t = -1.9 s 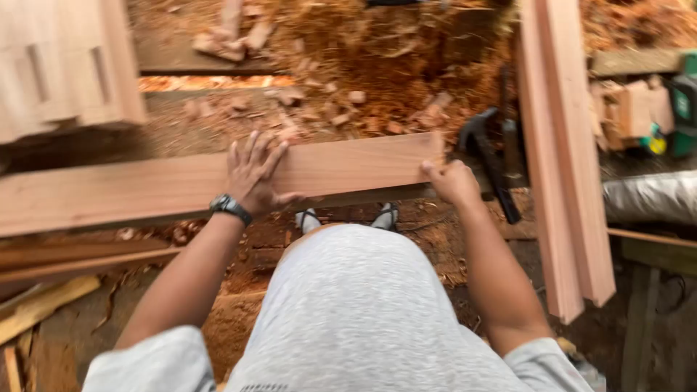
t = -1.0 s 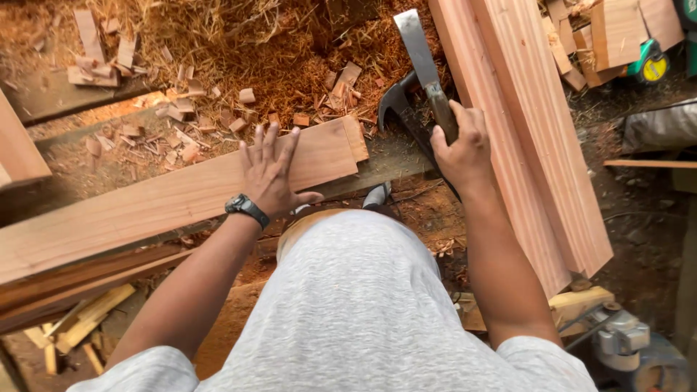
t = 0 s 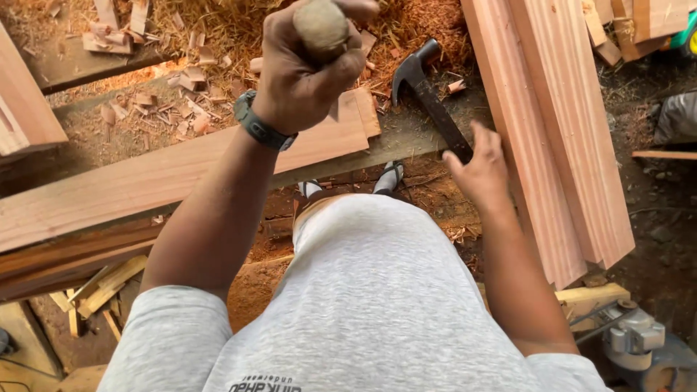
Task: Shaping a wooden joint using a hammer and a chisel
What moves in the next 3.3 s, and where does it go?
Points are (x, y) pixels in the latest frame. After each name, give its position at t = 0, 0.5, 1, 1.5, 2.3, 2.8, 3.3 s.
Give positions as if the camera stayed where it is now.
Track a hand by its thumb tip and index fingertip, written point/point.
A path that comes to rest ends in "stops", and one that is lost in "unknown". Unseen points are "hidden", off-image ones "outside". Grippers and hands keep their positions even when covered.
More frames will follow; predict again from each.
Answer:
black claw hammer: (438, 111) (448, 128) (479, 179) (493, 174) (411, 146) (451, 149) (408, 163)
wooden-handled chisel: (321, 33) (378, 71) (394, 97) (388, 92) (373, 80) (364, 73) hidden
left hand: (360, 53)/(362, 51) (423, 88)/(420, 86) (432, 112)/(420, 98) (427, 109)/(412, 101) (396, 110)/(388, 113) (399, 76)/(374, 95) (401, 125)/(386, 132)
right hand: (444, 154)/(474, 121) (440, 177)/(450, 183) (456, 224)/(463, 234) (472, 230)/(482, 242) (471, 244)/(485, 218) (480, 241)/(487, 223) (447, 236)/(478, 231)

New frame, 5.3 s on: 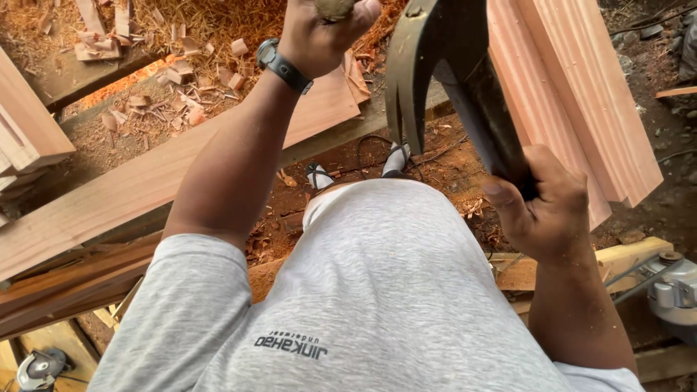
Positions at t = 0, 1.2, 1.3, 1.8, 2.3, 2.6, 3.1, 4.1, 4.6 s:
black claw hammer: (468, 87) (410, 64) (418, 55) (385, 107) (433, 85) (418, 67) (417, 68) (409, 86) (401, 126)
wooden-handled chisel: (334, 8) outside outside (255, 5) (180, 13) (185, 75) (120, 4) outside (364, 22)
left hand: (371, 3)/(352, 24) outside (361, 4)/(350, 25) (372, 64)/(360, 71) outside (175, 37)/(182, 55) outside (351, 10)/outside (395, 49)/(367, 51)
right hand: (491, 187)/(503, 175) (448, 136)/(468, 144) (457, 141)/(477, 146) (432, 166)/(460, 152) (444, 129)/(458, 140) (427, 108)/(445, 105) (361, 114)/(371, 83) (407, 142)/(424, 139) (388, 157)/(397, 164)

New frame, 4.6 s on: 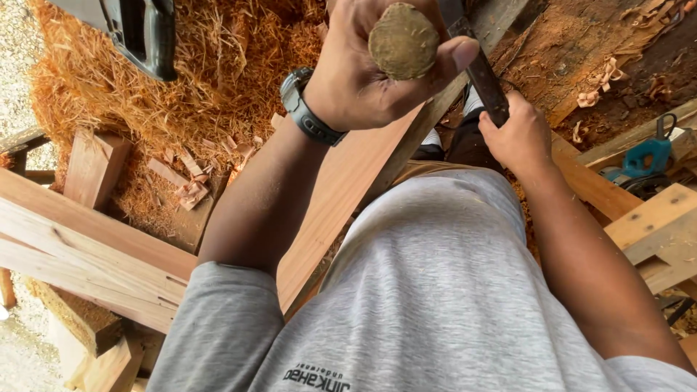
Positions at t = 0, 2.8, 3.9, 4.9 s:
black claw hammer: (479, 71) (581, 80) (472, 128) (468, 118)
wooden-handled chisel: (403, 41) (397, 44) hidden (331, 37)
left hand: (470, 46)/(425, 68) (376, 58)/(366, 64) (393, 65)/(357, 80) (363, 42)/(327, 30)
right hand: (483, 114)/(498, 114) (591, 163)/(604, 154) (568, 191)/(582, 113) (562, 185)/(564, 109)

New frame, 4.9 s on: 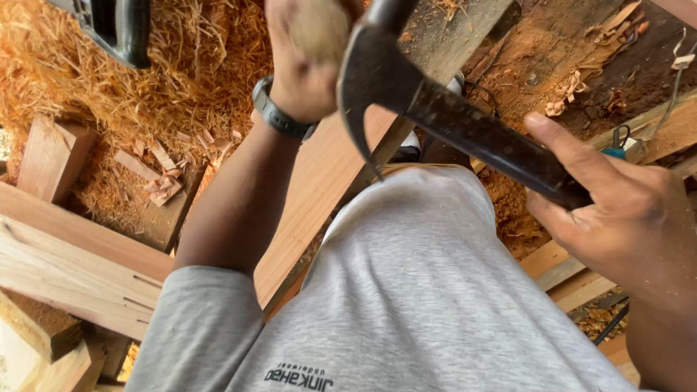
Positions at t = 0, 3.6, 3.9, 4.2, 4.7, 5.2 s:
black claw hammer: (452, 118) (504, 131) (510, 129) (506, 136) (473, 147) (482, 152)
wooden-handled chisel: (320, 28) hidden hidden hidden (376, 71) (369, 83)
right hand: (537, 185)/(543, 112) (551, 205)/(577, 150) (553, 217)/(575, 155) (557, 207)/(578, 171) (565, 210)/(576, 158) (561, 222)/(581, 164)

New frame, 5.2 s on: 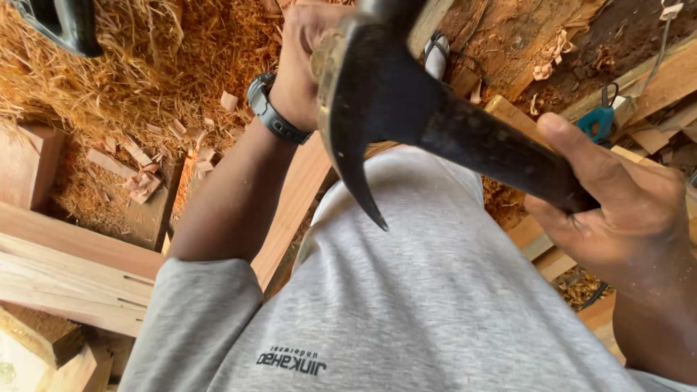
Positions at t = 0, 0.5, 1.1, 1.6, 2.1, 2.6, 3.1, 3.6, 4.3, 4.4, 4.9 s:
black claw hammer: (452, 125) (491, 88) (533, 101) (539, 111) (523, 108) (508, 120) (480, 129) (456, 151) (456, 138) (494, 126) (512, 123)
wooden-handled chisel: (323, 60) (324, 33) (360, 47) (367, 54) (383, 78) hidden hidden hidden (365, 65) (355, 62) (375, 68)
left hand: (402, 73)/(367, 86) (385, 20)/(362, 55) (422, 33)/(387, 69) (422, 46)/(394, 75) (433, 97)/(408, 86) (439, 108)/(410, 86) (429, 100)/(399, 92) (437, 104)/(402, 108) (426, 88)/(415, 76) (382, 72)/(361, 41) (429, 77)/(411, 82)
right hand: (537, 191)/(550, 127) (538, 188)/(571, 122) (556, 200)/(598, 139) (558, 203)/(597, 139) (559, 202)/(598, 140) (555, 209)/(587, 146) (549, 210)/(571, 152) (550, 204)/(562, 160) (546, 209)/(565, 160) (558, 202)/(590, 150) (567, 205)/(603, 146)

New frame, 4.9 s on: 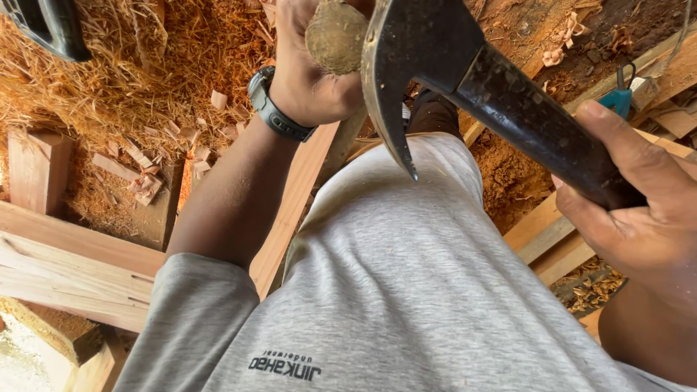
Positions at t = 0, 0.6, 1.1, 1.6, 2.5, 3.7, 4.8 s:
black claw hammer: (495, 93) (489, 97) (456, 110) (434, 125) outside outside outside
wooden-handled chisel: (335, 38) (328, 29) hidden hidden (168, 74) (262, 55) outside
left hand: (391, 43)/(376, 51) (376, 37)/(385, 31) (405, 64)/(398, 62) (429, 71)/(404, 74) outside/(187, 24) (259, 4)/(254, 3) outside
right hand: (558, 178)/(593, 108) (564, 178)/(593, 114) (545, 181)/(559, 120) (544, 178)/(541, 124) (527, 57)/outside outside outside

